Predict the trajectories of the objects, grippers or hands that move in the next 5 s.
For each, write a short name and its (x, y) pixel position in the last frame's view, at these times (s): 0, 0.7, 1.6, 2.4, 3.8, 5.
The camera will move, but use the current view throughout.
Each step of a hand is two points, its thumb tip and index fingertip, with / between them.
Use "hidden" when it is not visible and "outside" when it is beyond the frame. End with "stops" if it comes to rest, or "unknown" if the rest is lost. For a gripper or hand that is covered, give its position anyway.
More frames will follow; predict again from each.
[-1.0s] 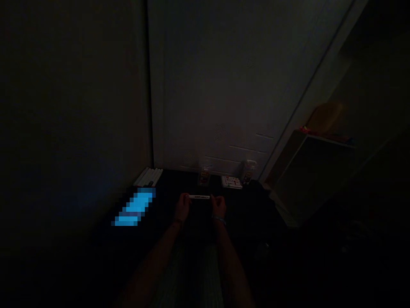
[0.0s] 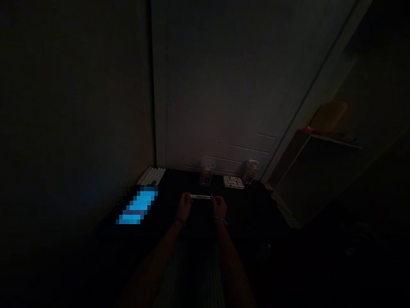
left hand: (190, 195)/(192, 196) (191, 196)/(193, 197) (191, 195)/(193, 196) (192, 195)/(193, 195) (195, 197)/(194, 196) (197, 197)/(188, 189)

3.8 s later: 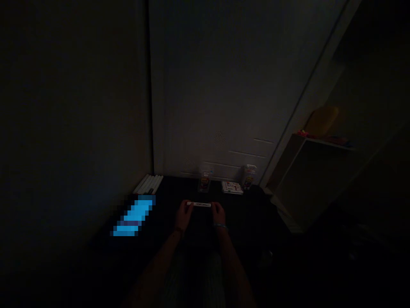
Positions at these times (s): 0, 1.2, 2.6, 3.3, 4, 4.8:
white marker pen: (201, 204) (196, 205) (207, 209) (223, 166) (214, 171) (205, 177)
left hand: (193, 204)/(193, 203) (196, 205)/(186, 196) (203, 212)/(205, 212) (199, 207)/(201, 208) (198, 208)/(201, 213) (198, 208)/(201, 213)
right hand: (214, 204)/(210, 205) (210, 205)/(207, 205) (219, 205)/(216, 202) (236, 168)/(236, 167) (209, 171)/(210, 170) (203, 180)/(206, 173)

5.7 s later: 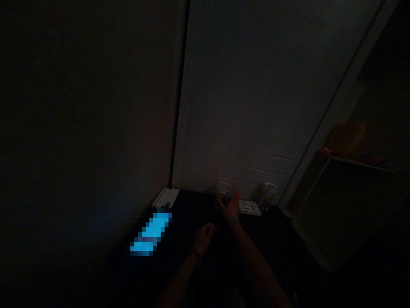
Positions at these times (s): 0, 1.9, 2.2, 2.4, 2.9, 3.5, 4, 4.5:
white marker pen: (174, 198) hidden (195, 196) (201, 205) (223, 216) (213, 222) (214, 222) (229, 220)
right hand: (220, 199)/(235, 189) (241, 217)/(238, 224) (234, 217)/(233, 224) (222, 225)/(221, 226) (224, 223)/(221, 218) (227, 226)/(224, 225) (228, 225)/(225, 224) (238, 224)/(236, 222)

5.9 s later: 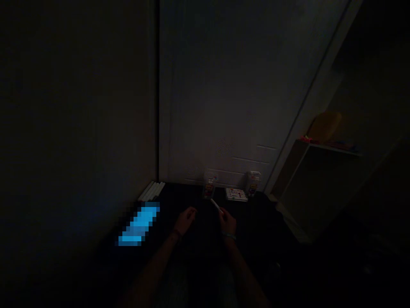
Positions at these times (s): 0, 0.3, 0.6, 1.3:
white marker pen: (218, 208) (214, 208) (213, 208) (204, 214)

